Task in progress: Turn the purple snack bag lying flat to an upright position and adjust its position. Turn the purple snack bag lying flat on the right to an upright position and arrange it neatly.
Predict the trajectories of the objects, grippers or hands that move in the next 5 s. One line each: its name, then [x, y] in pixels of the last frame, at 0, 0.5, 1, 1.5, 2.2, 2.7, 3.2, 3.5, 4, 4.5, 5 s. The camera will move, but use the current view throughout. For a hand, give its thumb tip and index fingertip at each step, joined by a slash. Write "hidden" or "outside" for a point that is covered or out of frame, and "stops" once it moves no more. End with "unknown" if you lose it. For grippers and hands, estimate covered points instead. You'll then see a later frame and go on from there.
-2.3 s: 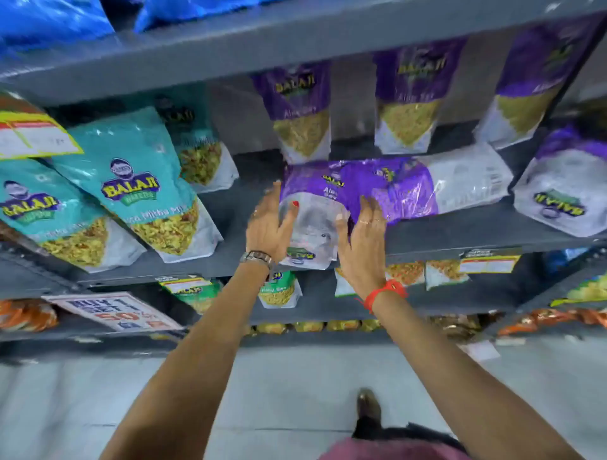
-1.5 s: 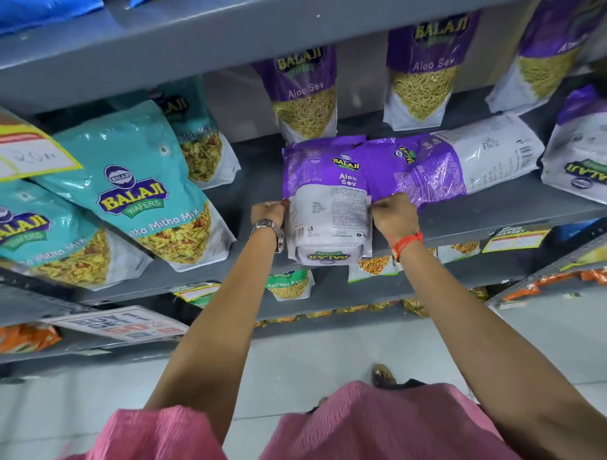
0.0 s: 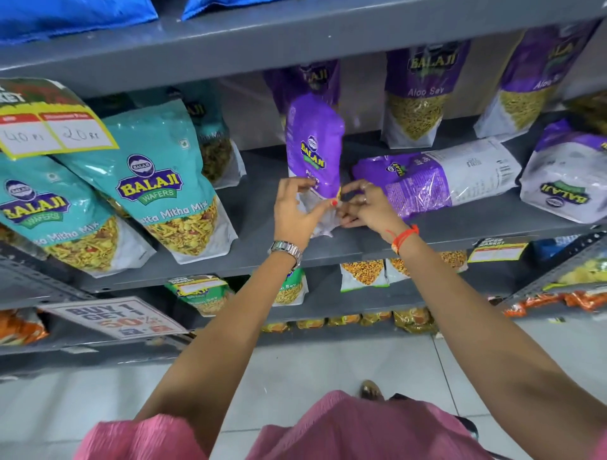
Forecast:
purple Balaji Aloo Sev snack bag: [316, 163] [293, 153] [296, 150] [298, 161] [299, 175] stops
purple Balaji Aloo Sev snack bag: [438, 178] [438, 178] [438, 178] [438, 178] [438, 178] [431, 181] [425, 181] [417, 157] [436, 126] [447, 126] [451, 134]
left hand: [333, 201]/[314, 186] [259, 191]/[252, 189] [249, 183]/[250, 180] [274, 182]/[275, 184] [264, 224]/[265, 232] [417, 224]/[406, 232] [401, 218]/[412, 216] [380, 176]/[395, 172] [383, 121]/[381, 126] [399, 128]/[374, 123] [437, 178]/[415, 171]
right hand: [337, 205]/[343, 194] [345, 160]/[345, 151] [343, 155]/[340, 154] [343, 163]/[335, 171] [368, 179]/[364, 183] [437, 148]/[425, 147] [420, 151]/[419, 147] [433, 129]/[430, 128] [480, 127]/[485, 125] [491, 148]/[486, 142] [454, 184]/[452, 174]

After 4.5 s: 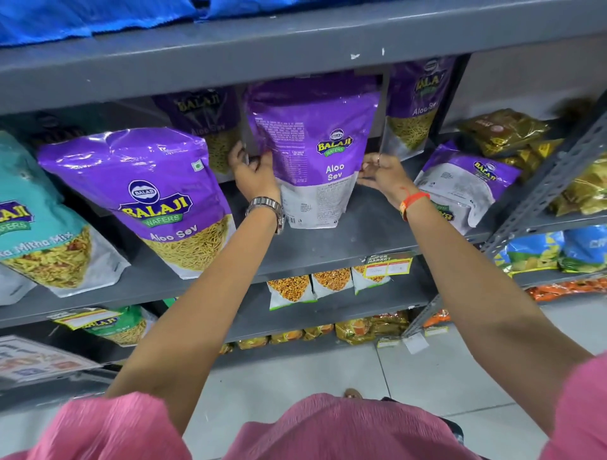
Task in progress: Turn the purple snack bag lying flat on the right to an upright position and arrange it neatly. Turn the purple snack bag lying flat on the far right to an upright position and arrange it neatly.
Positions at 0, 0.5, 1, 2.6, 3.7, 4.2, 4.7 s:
purple Balaji Aloo Sev snack bag: [315, 152] [308, 162] [303, 159] [303, 180] stops
purple Balaji Aloo Sev snack bag: [463, 186] [463, 186] [463, 186] [463, 186] [444, 191] [441, 190] [448, 154]
left hand: [268, 155]/[248, 149] [303, 202]/[287, 195] [262, 188]/[259, 181] [282, 234]/[260, 221] [408, 200]/[415, 194] [399, 209]/[403, 207] [400, 206]/[400, 201]
right hand: [366, 171]/[356, 166] [324, 207]/[319, 198] [346, 156]/[342, 151] [369, 195]/[368, 187] unknown

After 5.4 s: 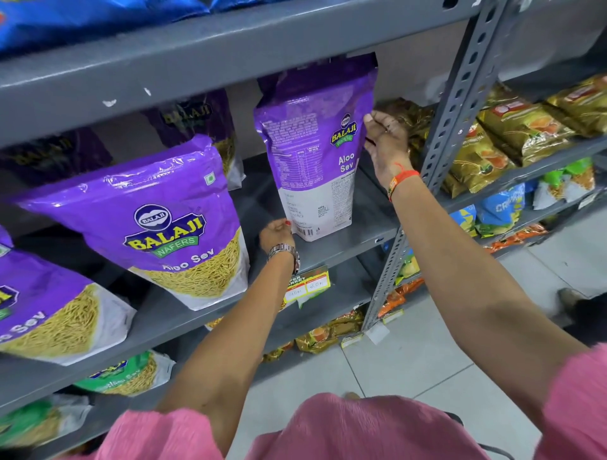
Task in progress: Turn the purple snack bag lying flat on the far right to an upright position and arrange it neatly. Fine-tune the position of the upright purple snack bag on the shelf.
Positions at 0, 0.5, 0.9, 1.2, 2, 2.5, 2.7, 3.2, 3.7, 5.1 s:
purple Balaji Aloo Sev snack bag: [318, 152] [315, 153] [327, 151] [318, 155] [288, 154] [293, 154] [294, 152] [316, 163] [314, 167] [358, 165]
left hand: [289, 230]/[291, 222] [285, 208]/[281, 211] [348, 203]/[315, 178] [349, 200]/[304, 168] [248, 182]/[241, 175] [252, 176]/[247, 173] [256, 181]/[258, 187] [281, 196]/[278, 195] [276, 208]/[271, 205] [158, 294]/[158, 294]
right hand: [366, 118]/[364, 117] [376, 127]/[363, 122] [374, 157]/[365, 142] [341, 177]/[333, 162] [328, 137]/[326, 132] [335, 140]/[328, 140] [332, 148]/[321, 154] [357, 160]/[343, 166] [357, 181]/[351, 182] [237, 259]/[253, 238]

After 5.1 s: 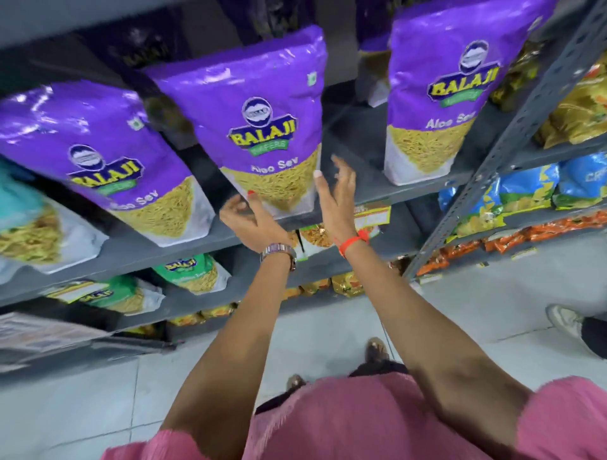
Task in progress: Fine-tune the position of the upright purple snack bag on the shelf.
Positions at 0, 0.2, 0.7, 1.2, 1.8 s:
purple Balaji Aloo Sev snack bag: [114, 171] [114, 171] [114, 171] [114, 171] [135, 167]
purple Balaji Aloo Sev snack bag: [258, 131] [259, 130] [297, 118] [298, 123] [298, 123]
left hand: [247, 191]/[244, 194] [241, 164]/[222, 168] [284, 154]/[264, 153] [220, 215]/[216, 214] [110, 186]/[108, 187]
right hand: [315, 174]/[328, 159] [282, 171]/[315, 153] [315, 160]/[343, 149] [259, 214]/[289, 195] [157, 197]/[199, 182]

